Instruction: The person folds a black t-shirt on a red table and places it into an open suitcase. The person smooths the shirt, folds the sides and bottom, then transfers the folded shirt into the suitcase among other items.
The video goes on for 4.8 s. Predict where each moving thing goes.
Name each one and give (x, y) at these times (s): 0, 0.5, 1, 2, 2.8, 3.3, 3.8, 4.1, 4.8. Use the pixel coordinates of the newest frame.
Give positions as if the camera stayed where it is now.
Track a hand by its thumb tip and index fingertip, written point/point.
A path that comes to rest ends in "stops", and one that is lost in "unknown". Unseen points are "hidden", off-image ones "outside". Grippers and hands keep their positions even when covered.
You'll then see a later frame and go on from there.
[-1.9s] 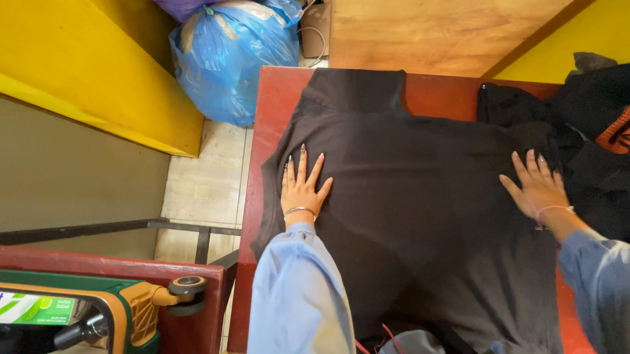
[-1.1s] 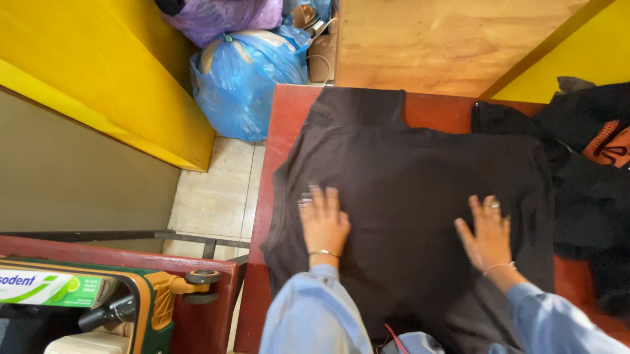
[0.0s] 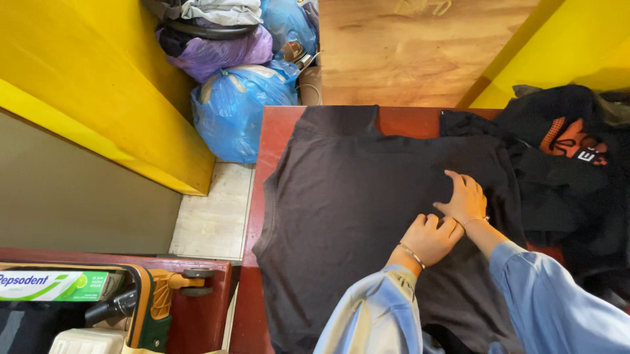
left hand: (451, 231)/(452, 228) (462, 229)/(459, 229) (434, 253)/(437, 244) (376, 238)/(369, 212) (338, 263)/(332, 237) (340, 277)/(332, 250) (323, 290)/(310, 270) (370, 303)/(359, 271) (297, 307)/(270, 302)
right hand: (437, 206)/(448, 172) (456, 182)/(447, 180) (430, 199)/(431, 186) (437, 242)/(436, 216) (468, 263)/(467, 237) (449, 279)/(455, 251) (471, 295)/(492, 270) (452, 315)/(456, 281) (451, 326)/(450, 294)

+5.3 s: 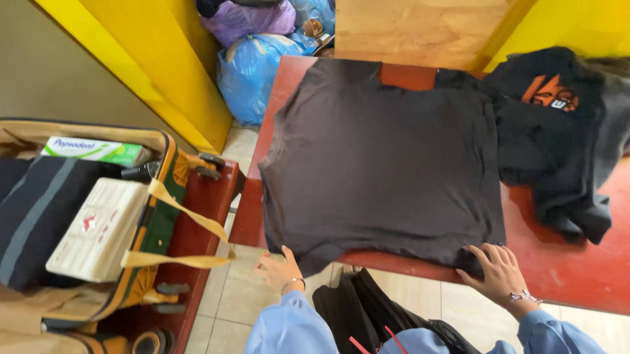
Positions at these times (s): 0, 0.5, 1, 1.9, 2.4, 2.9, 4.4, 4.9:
plain black t-shirt: (379, 165) (372, 170) (371, 167) (371, 167) (370, 159) (373, 161) (371, 186) (369, 207)
left hand: (283, 247)/(266, 255) (285, 274)/(280, 277) (276, 268)/(266, 267) (265, 267)/(274, 253) (220, 251)/(237, 240) (230, 240)/(235, 231) (227, 297)/(229, 287) (220, 255)/(219, 237)
right hand: (462, 271)/(468, 245) (504, 277)/(505, 266) (540, 257)/(529, 251) (570, 251)/(556, 246) (593, 248)/(578, 241) (598, 240)/(581, 238) (528, 293)/(523, 274) (534, 283)/(537, 279)

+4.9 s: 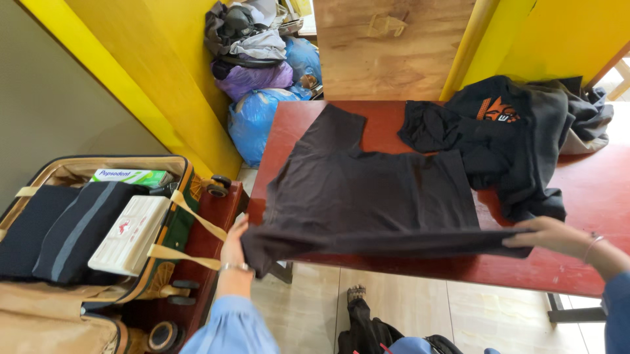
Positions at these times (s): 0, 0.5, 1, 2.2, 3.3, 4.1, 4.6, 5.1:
plain black t-shirt: (369, 203) (394, 176) (401, 173) (392, 156) (400, 154) (388, 131) (393, 149) (385, 125)
left hand: (248, 224)/(247, 212) (296, 127)/(298, 127) (338, 107)/(335, 111) (350, 118)/(340, 114) (342, 132)/(336, 136) (374, 89)/(355, 70) (354, 86)/(351, 80) (329, 53)/(323, 52)
right hand: (507, 243)/(511, 243) (494, 152)/(493, 157) (475, 145)/(494, 152) (385, 110)/(393, 112) (391, 107)/(399, 102) (368, 92)/(373, 84) (427, 145)/(427, 136) (473, 121)/(479, 115)

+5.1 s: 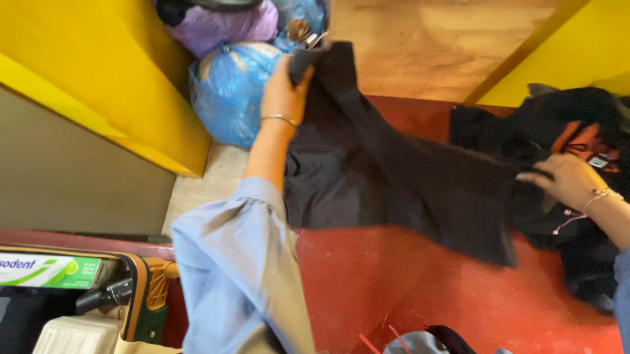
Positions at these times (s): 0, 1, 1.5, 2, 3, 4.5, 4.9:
plain black t-shirt: (394, 182) (449, 262) (467, 193) (410, 241) (405, 222) stops
left hand: (311, 68)/(299, 61) (310, 234)/(294, 185) (314, 117)/(279, 90) (295, 318)/(298, 309) (370, 192)/(376, 169) (338, 174)/(332, 155) (397, 215)/(396, 189)
right hand: (524, 182)/(533, 170) (610, 259)/(620, 242) outside (539, 332)/(539, 318) (477, 245)/(482, 214) (471, 207)/(486, 186) (444, 238)/(449, 213)

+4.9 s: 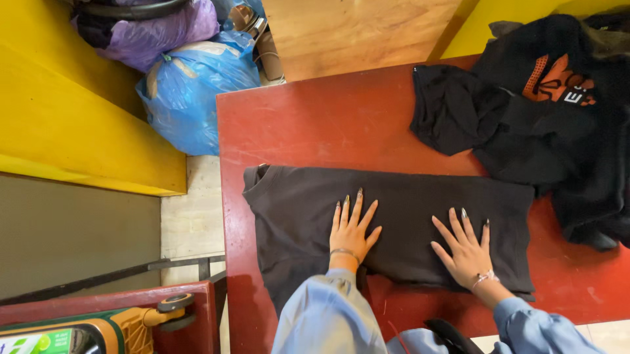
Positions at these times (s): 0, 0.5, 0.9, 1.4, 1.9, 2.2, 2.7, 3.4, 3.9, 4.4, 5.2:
plain black t-shirt: (386, 229) (386, 229) (381, 229) (373, 239) (374, 250) (375, 240) (373, 230) (370, 231) (392, 235) stops
left hand: (379, 228)/(375, 200) (383, 291)/(369, 242) (334, 320)/(338, 302) outside outside outside outside (344, 319)/(336, 311) (369, 267)/(367, 238) (319, 265)/(305, 238) (324, 213)/(309, 187)
right hand: (435, 247)/(436, 218) (446, 289)/(446, 251) (514, 316)/(507, 292) (515, 336)/(510, 312) (516, 353)/(510, 327) (520, 353)/(514, 327) outside/(523, 339) (489, 313)/(492, 294) (443, 272)/(445, 237) (489, 242)/(494, 215) (485, 207)/(490, 180)

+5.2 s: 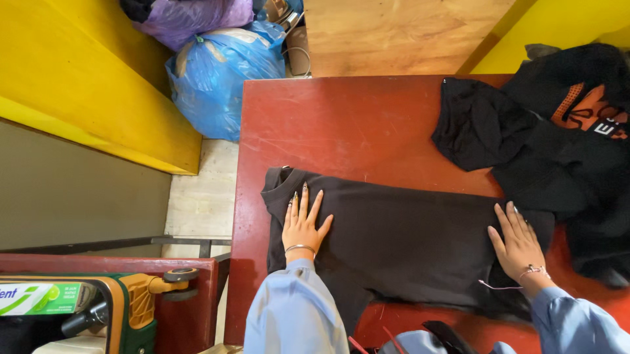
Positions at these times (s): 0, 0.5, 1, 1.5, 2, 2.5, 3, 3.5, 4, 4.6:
left hand: (331, 216)/(320, 190) (331, 218)/(320, 192) (331, 205)/(321, 178) (343, 193)/(337, 167) (332, 209)/(322, 182) (368, 213)/(363, 185) (366, 236)/(349, 211) (329, 270)/(318, 245) (343, 310)/(332, 286) (351, 353)/(332, 327)
right hand: (491, 230)/(499, 204) (492, 232)/(502, 207) (491, 219)/(507, 196) (473, 225)/(497, 199) (494, 236)/(512, 210) (442, 250)/(445, 222) (450, 269)/(466, 243) (491, 316)/(505, 288) outside/(484, 325) outside

